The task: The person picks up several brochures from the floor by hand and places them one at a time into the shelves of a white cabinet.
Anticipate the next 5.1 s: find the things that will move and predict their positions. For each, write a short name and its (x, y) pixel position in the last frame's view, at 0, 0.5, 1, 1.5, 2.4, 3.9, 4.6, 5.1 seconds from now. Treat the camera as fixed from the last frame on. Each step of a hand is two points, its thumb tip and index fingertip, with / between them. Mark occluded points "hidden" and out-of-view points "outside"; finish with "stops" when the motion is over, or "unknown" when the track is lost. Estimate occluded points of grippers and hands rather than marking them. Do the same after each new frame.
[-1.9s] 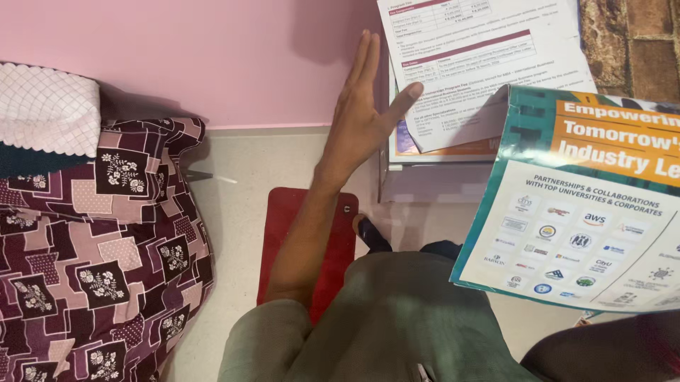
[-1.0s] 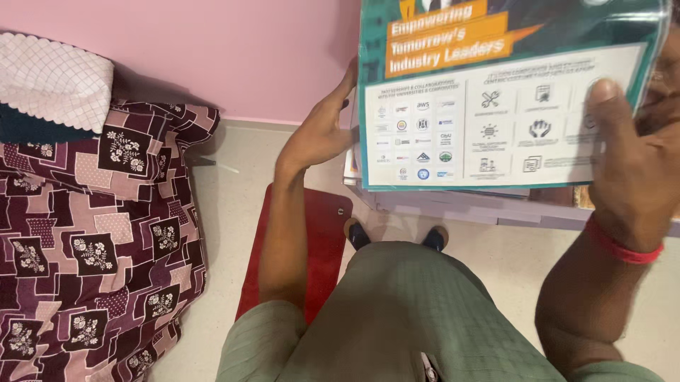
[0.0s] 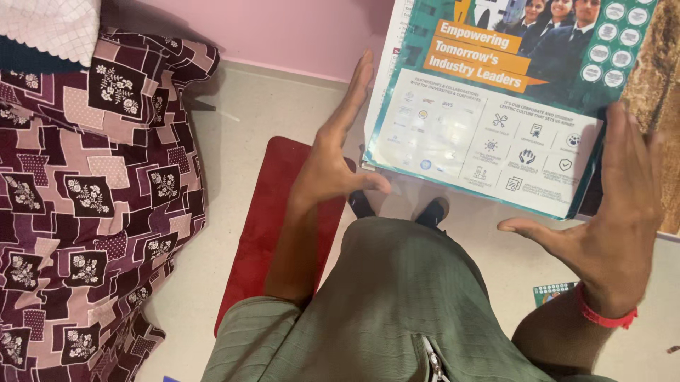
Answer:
teal and orange Industry Leaders brochure: (505, 85) (502, 74) (509, 64) (504, 82) (517, 77) (496, 57) (506, 84) (512, 85)
left hand: (390, 191)/(365, 70) (404, 60)/outside (394, 91)/(372, 0) (404, 176)/(373, 100) (392, 197)/(371, 82) outside (412, 184)/(376, 101) (376, 184)/(352, 94)
right hand: (500, 233)/(611, 118) (535, 162)/(660, 37) (529, 203)/(670, 75) (522, 204)/(593, 168) (519, 213)/(620, 161) (576, 47)/outside (529, 211)/(596, 176) (525, 253)/(591, 225)

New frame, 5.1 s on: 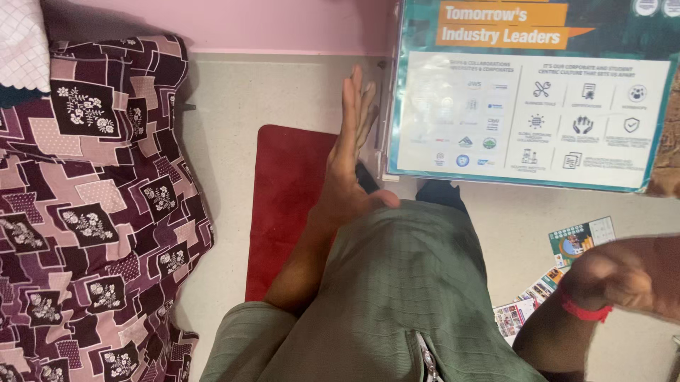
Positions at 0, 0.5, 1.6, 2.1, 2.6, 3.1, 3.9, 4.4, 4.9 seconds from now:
left hand: (398, 190)/(353, 88) (336, 202)/(338, 202) (390, 297)/(404, 297) (381, 323)/(389, 317) (366, 323)/(371, 310) (344, 373)/(351, 360) outside outside outside
right hand: (580, 248)/(658, 210) (428, 185)/(426, 165) (366, 214)/(365, 207) (289, 248)/(291, 244) (253, 306)/(256, 302) (240, 338)/(243, 334) outside/(213, 377) outside outside

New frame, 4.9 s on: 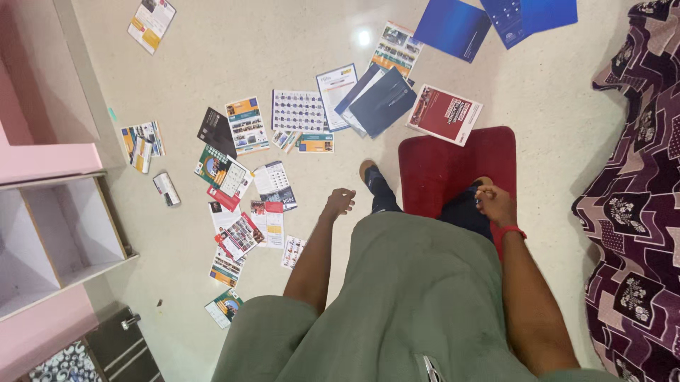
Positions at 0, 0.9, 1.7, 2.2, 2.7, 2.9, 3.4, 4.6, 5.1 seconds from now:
red and white admissions brochure: (444, 115) (444, 115) (444, 115) (444, 115) (444, 115) (448, 111) (435, 103) (478, 89) (494, 56)
left hand: (355, 191)/(353, 193) (383, 211)/(381, 212) (393, 145)/(390, 149) (442, 140)/(437, 143) (438, 152)/(434, 156) (436, 143)/(429, 147) (432, 139)/(428, 145) (460, 112)/(458, 126) (473, 116)/(468, 125)
right hand: (477, 193)/(475, 190) (532, 197)/(529, 197) (540, 120)/(535, 119) (506, 110)/(504, 112) unknown

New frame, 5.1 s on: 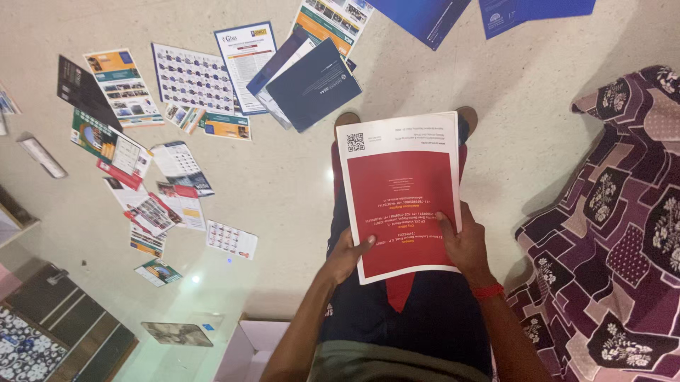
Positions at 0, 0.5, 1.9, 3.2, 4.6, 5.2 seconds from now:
red and white admissions brochure: (402, 197) outside outside outside outside outside
left hand: (375, 239)/(376, 225) (367, 330)/(378, 299) outside outside outside outside
right hand: (440, 215)/(445, 204) (470, 368)/(483, 340) outside outside outside outside

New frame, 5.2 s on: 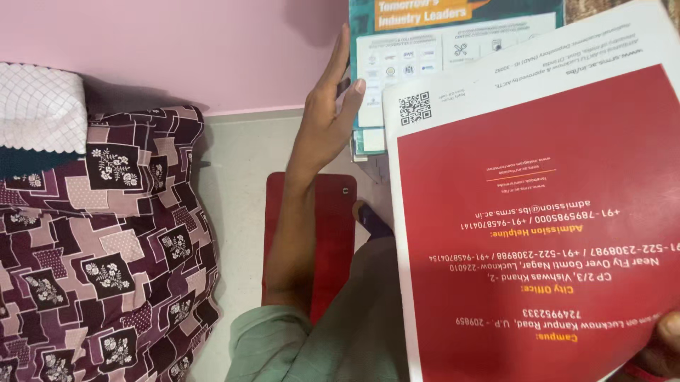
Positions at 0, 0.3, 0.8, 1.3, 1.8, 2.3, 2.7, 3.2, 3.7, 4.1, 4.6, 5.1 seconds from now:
red and white admissions brochure: (542, 212) (563, 155) (475, 25) (461, 32) (461, 41) (463, 51) (465, 54) (470, 52) (442, 54) (442, 54) hidden hidden
left hand: (365, 81)/(342, 29) (375, 102)/(355, 47) (362, 96)/(352, 48) (406, 170)/(346, 76) (415, 161)/(355, 78) (412, 161)/(353, 84) (406, 155)/(351, 84) (409, 161)/(351, 93) (385, 201)/(362, 189) (440, 337)/(448, 341) (414, 333)/(427, 333) (396, 341)/(402, 335)
right hand: (598, 271)/(639, 214) (600, 192)/(643, 126) (548, 50)/outside (517, 147)/(590, 32) (521, 152)/(585, 46) (523, 153)/(581, 67) (524, 148)/(582, 70) (520, 176)/(591, 109) (414, 212)/(401, 194) (427, 199)/(425, 196) (382, 224)/(383, 222) (323, 272)/(324, 269)

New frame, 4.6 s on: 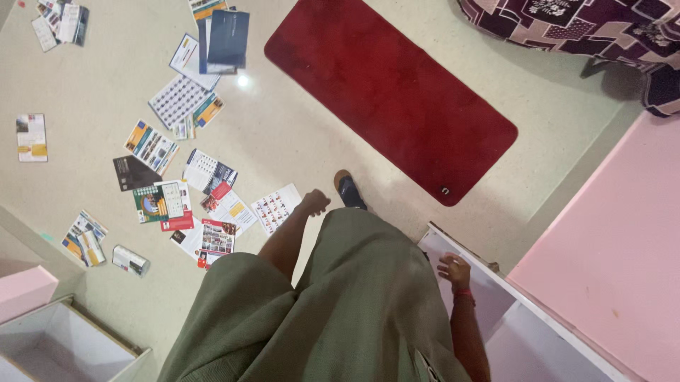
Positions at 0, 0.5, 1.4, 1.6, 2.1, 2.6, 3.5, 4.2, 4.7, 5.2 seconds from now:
left hand: (333, 202)/(326, 211) (332, 180)/(331, 185) (399, 268)/(407, 267) (353, 268)/(354, 266) (323, 286)/(326, 284) (307, 296)/(310, 295) (241, 308)/(246, 307) (190, 264)/(191, 262) (235, 233)/(239, 233) (253, 224)/(256, 226)
right hand: (445, 250)/(443, 249) (441, 170)/(440, 169) (367, 140)/(366, 140) (365, 155)/(365, 152) (335, 160)/(336, 157) (249, 170)/(250, 170) (185, 187)/(186, 186) (161, 198)/(172, 194) (223, 209)/(226, 208) (249, 206)/(252, 205)

